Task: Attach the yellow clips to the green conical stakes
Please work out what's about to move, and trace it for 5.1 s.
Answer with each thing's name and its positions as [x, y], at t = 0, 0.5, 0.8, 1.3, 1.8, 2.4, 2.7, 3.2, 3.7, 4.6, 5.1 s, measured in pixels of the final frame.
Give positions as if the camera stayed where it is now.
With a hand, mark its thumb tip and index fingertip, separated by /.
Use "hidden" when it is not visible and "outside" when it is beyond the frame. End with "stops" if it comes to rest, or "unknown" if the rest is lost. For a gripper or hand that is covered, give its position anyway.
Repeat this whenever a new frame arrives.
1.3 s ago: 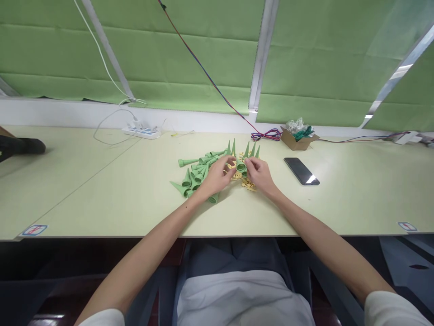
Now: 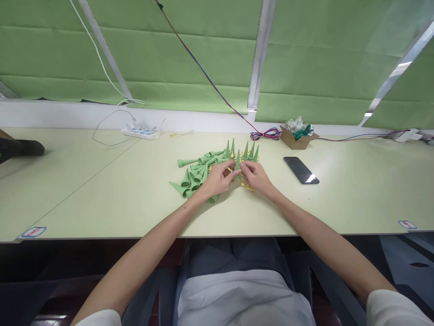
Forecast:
left hand: [241, 171]/[235, 175] [238, 174]/[246, 169] [239, 172]/[246, 165] [239, 161]/[237, 169] [244, 173]/[235, 173] [244, 173]/[233, 175] [239, 174]/[238, 172] [236, 174]/[244, 170] [234, 171]/[244, 166] [241, 165]/[233, 171] [241, 165]/[233, 172]

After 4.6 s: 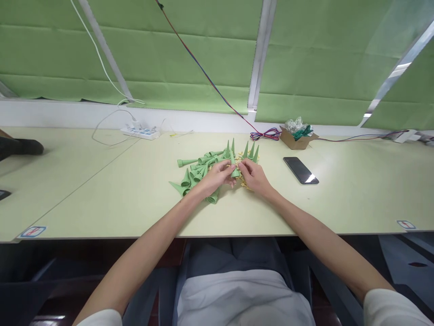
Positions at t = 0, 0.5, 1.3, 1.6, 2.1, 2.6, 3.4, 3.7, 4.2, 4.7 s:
green conical stake: [235, 168] [235, 168] [237, 168] [235, 172] [233, 176] [231, 176] hidden hidden [231, 177] [229, 184]
left hand: [241, 165]/[233, 171] [241, 165]/[233, 172] [240, 169]/[233, 175] [238, 163]/[233, 173] [236, 162]/[233, 175] [237, 164]/[232, 177] [237, 165]/[234, 179] [238, 165]/[234, 180] [237, 162]/[231, 174] [234, 174]/[233, 167]
right hand: [239, 164]/[242, 172] [240, 165]/[247, 174] [238, 164]/[246, 175] [236, 162]/[245, 174] [234, 171]/[243, 179] [234, 174]/[243, 180] [232, 176]/[235, 181] [231, 176]/[236, 182] [232, 172]/[245, 179] [246, 158]/[250, 171]

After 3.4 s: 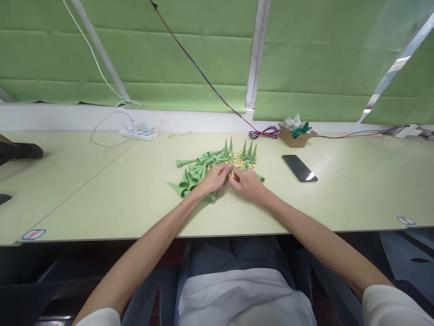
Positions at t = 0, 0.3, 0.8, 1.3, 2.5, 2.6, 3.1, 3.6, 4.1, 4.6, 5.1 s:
small yellow clip: hidden hidden hidden hidden hidden hidden hidden hidden [231, 178] [235, 173] [231, 164]
left hand: [235, 165]/[231, 179] [235, 165]/[232, 179] [234, 162]/[228, 174] [232, 174]/[231, 166] [223, 167]/[224, 169] [223, 167]/[224, 170] [224, 168]/[226, 170] [224, 169]/[226, 171] [225, 169]/[227, 171] [226, 168]/[227, 172] [230, 163]/[229, 172]
right hand: [230, 175]/[233, 181] [229, 176]/[235, 181] [230, 172]/[243, 178] [244, 158]/[248, 170] [236, 174]/[233, 175] [235, 176]/[232, 178] [235, 178]/[232, 181] [235, 178]/[233, 181] [233, 179]/[229, 182] [236, 174]/[234, 176] [235, 166]/[233, 169]

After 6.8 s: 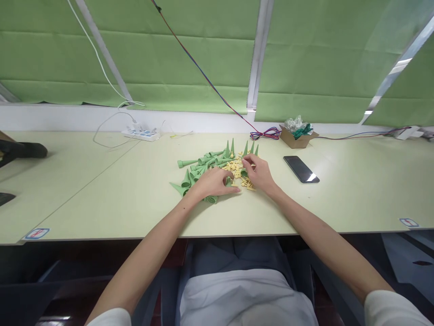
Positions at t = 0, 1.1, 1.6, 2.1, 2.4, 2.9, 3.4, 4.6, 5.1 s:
green conical stake: [229, 183] [224, 176] [224, 168] [220, 164] [221, 164] [222, 164] [224, 164] [227, 166] [227, 166]
small yellow clip: [242, 159] [242, 160] [242, 159] [241, 159] [240, 160] [237, 162] [234, 165] stops
left hand: [241, 191]/[234, 182] [238, 166]/[236, 163] [231, 161]/[225, 155] [230, 158]/[227, 161] [231, 159]/[229, 165] [235, 160]/[231, 165] [235, 162]/[234, 165] [237, 163]/[234, 167] [237, 165]/[234, 171]
right hand: [244, 160]/[242, 164] [243, 159]/[243, 164] [243, 159]/[243, 164] [242, 160]/[242, 165] [241, 162]/[240, 165] [239, 164]/[239, 167] [236, 167]/[236, 167] [235, 166]/[239, 176] [236, 164]/[242, 179]

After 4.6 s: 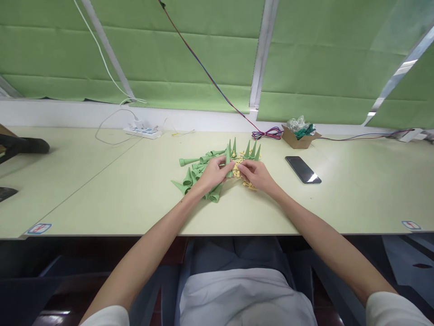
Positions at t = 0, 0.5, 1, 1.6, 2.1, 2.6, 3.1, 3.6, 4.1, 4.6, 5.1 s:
right hand: [238, 166]/[241, 175] [238, 163]/[243, 178] [237, 168]/[236, 165] [238, 165]/[240, 173] [239, 164]/[243, 177] [240, 162]/[243, 173] [239, 164]/[245, 175] [238, 163]/[245, 177] [237, 165]/[242, 174] [238, 164]/[243, 177] [240, 161]/[243, 178]

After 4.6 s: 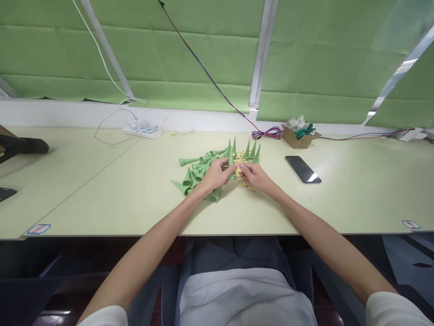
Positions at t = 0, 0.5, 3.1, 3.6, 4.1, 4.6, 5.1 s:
right hand: [238, 163]/[243, 177] [240, 161]/[243, 178] [236, 171]/[237, 175] [236, 171]/[236, 175] [236, 172]/[237, 173] [237, 173]/[237, 178] [236, 172]/[233, 171]

